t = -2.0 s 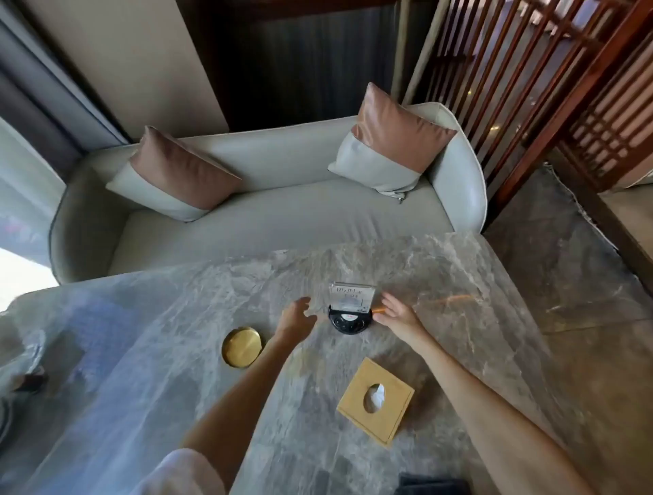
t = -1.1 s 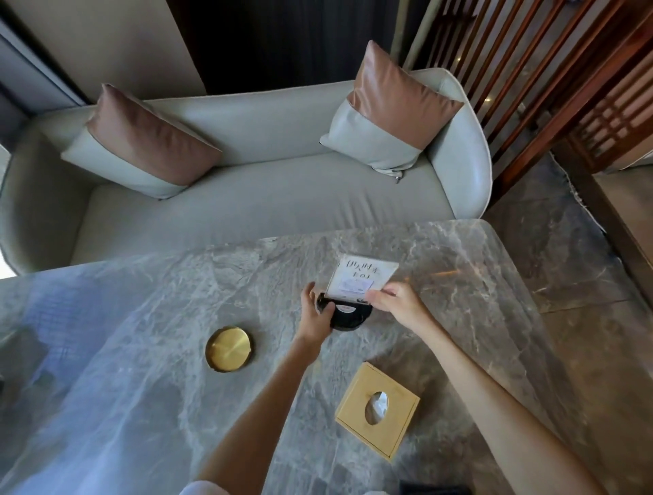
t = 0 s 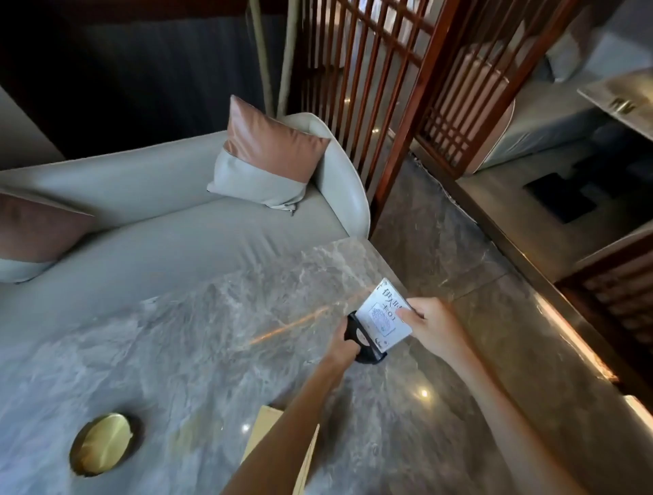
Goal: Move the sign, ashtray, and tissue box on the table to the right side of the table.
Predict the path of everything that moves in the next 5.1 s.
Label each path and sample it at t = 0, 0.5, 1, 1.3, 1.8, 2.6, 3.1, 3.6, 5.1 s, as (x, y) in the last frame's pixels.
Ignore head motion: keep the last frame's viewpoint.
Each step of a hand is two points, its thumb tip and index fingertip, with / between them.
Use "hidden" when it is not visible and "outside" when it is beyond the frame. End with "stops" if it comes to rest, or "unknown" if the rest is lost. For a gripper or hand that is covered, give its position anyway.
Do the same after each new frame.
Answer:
table sign with black base: (380, 320) (383, 295) (380, 303) (384, 296) stops
round gold ashtray: (101, 444) (101, 444) (101, 444) (101, 444) (101, 444) (108, 440) (110, 431) (143, 404) (412, 411)
left hand: (356, 354)/(362, 323) (372, 318)/(358, 292) (373, 325)/(357, 297) (360, 324)/(347, 297) (137, 410)/(147, 416) (54, 462)/(58, 461) (66, 465)/(72, 449) (108, 436)/(105, 421) (400, 424)/(379, 405)
right hand: (399, 310)/(421, 324) (399, 278)/(416, 287) (397, 287)/(410, 300) (385, 295)/(403, 268) (275, 344)/(273, 332) (115, 423)/(124, 410) (123, 426)/(115, 421) (158, 403)/(155, 383) (429, 413)/(431, 393)

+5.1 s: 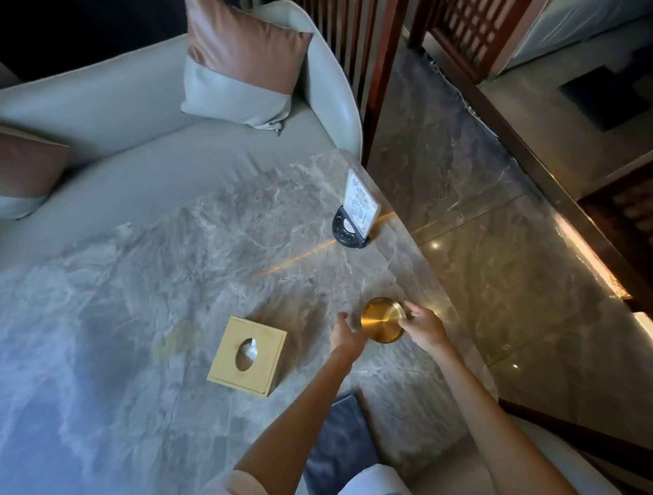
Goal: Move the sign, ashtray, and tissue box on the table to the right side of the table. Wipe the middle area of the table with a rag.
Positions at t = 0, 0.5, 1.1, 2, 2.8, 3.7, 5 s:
wooden tissue box: (248, 355) (248, 355) (252, 354) (327, 278) (327, 277) stops
dark gray rag: (342, 447) (342, 447) (342, 447) (342, 447) (342, 447) (342, 447) (295, 408)
left hand: (368, 331)/(351, 315) (201, 350)/(207, 340) (213, 379)/(215, 363) (292, 297)/(304, 287) (302, 303)/(286, 290) outside (327, 454)/(325, 459)
right hand: (399, 322)/(405, 304) (275, 329)/(282, 320) (268, 346)/(277, 322) (349, 273)/(350, 257) (354, 275)/(367, 254) outside (332, 416)/(302, 442)

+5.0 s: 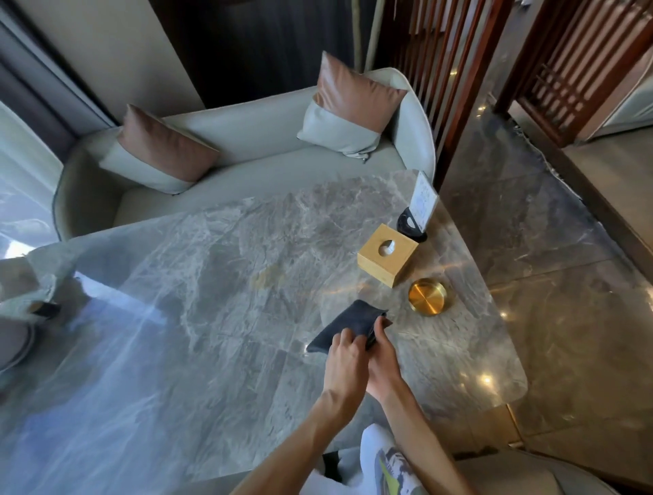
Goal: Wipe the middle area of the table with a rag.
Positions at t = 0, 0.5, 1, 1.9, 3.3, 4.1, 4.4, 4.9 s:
dark gray rag: (347, 328) (312, 323) (295, 292) (307, 253) (265, 273) (253, 279) (277, 249) (259, 258)
right hand: (377, 318)/(353, 329) (331, 319)/(332, 333) (292, 278)/(287, 284) (292, 259)/(299, 252) (238, 287)/(250, 271) (231, 290)/(234, 271) (255, 257)/(262, 242) (245, 267)/(248, 251)

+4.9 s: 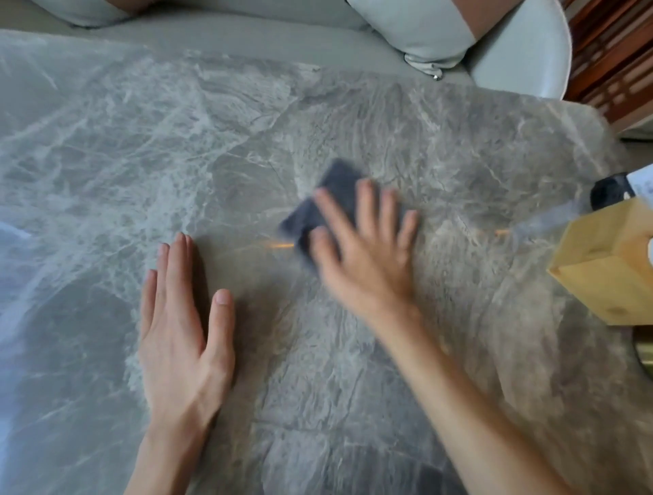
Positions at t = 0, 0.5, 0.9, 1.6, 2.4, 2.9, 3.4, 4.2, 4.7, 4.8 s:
dark gray rag: (332, 212) (321, 308) (338, 317) (421, 184) (412, 362) (380, 243) outside outside hidden hidden
left hand: (220, 293)/(183, 237) (218, 290)/(177, 237) (233, 289)/(198, 235) (233, 285)/(198, 237) (442, 359)/(432, 306) (392, 257)/(396, 229) outside outside unknown
right hand: (323, 235)/(329, 193) (303, 345)/(289, 295) (318, 350)/(302, 300) (401, 204)/(419, 174) (388, 348)/(386, 300) (341, 269)/(344, 217) outside outside unknown

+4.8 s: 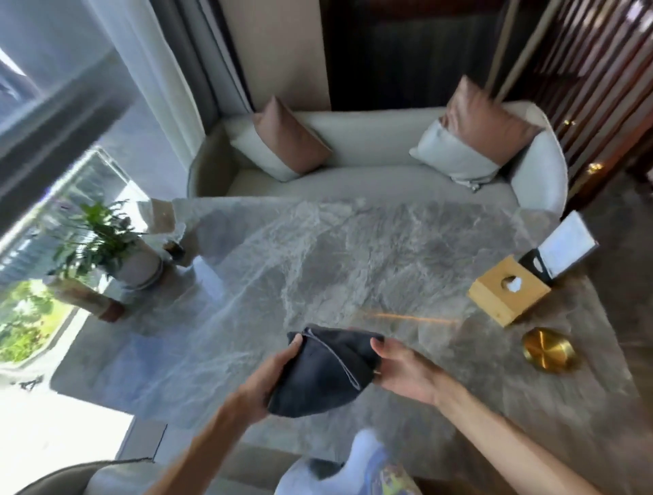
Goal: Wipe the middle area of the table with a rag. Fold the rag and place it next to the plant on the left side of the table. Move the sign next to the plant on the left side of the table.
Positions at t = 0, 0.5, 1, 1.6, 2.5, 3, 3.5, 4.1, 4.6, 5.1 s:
dark gray rag: (322, 371) (230, 351) (169, 274) (175, 281) (180, 285) stops
left hand: (309, 340)/(323, 359) (204, 327)/(219, 337) (140, 279)/(151, 273) (144, 293)/(154, 281) (160, 306)/(161, 288) (188, 296)/(169, 282) (196, 311)/(186, 303) (307, 320)/(307, 320) (348, 313)/(349, 313) (470, 292)/(465, 295)
right hand: (364, 340)/(347, 336) (251, 322)/(245, 321) (184, 264)/(177, 262) (193, 298)/(181, 289) (200, 267)/(203, 265) (196, 290)/(202, 271) (244, 302)/(253, 293) (412, 372)/(414, 375) (456, 382)/(453, 378) (591, 339)/(579, 339)

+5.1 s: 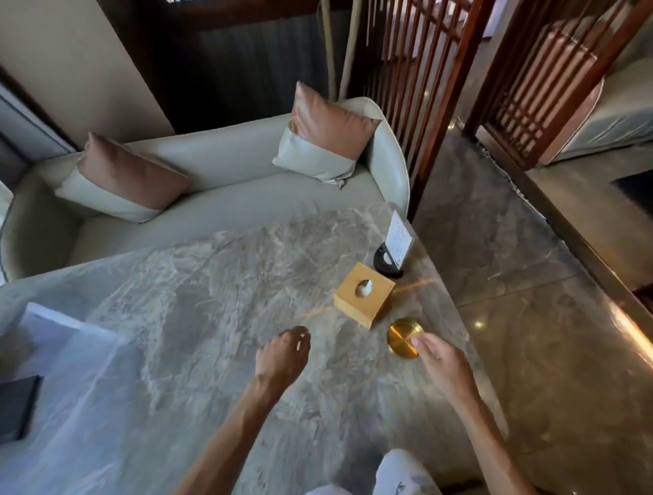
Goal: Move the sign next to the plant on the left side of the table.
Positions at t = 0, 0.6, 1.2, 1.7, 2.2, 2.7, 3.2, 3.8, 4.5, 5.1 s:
table sign with black base: (396, 245) (396, 245) (394, 241) (306, 251) (128, 339) (7, 428) outside outside outside outside
left hand: (307, 331)/(309, 332) (397, 232)/(384, 241) (393, 226)/(395, 231) (281, 215)/(288, 220) (69, 353)/(89, 344) outside outside outside outside outside
right hand: (415, 341)/(409, 340) (424, 282)/(422, 280) (404, 263)/(406, 246) (315, 230)/(312, 210) (110, 398)/(117, 337) (8, 411)/outside outside outside outside outside

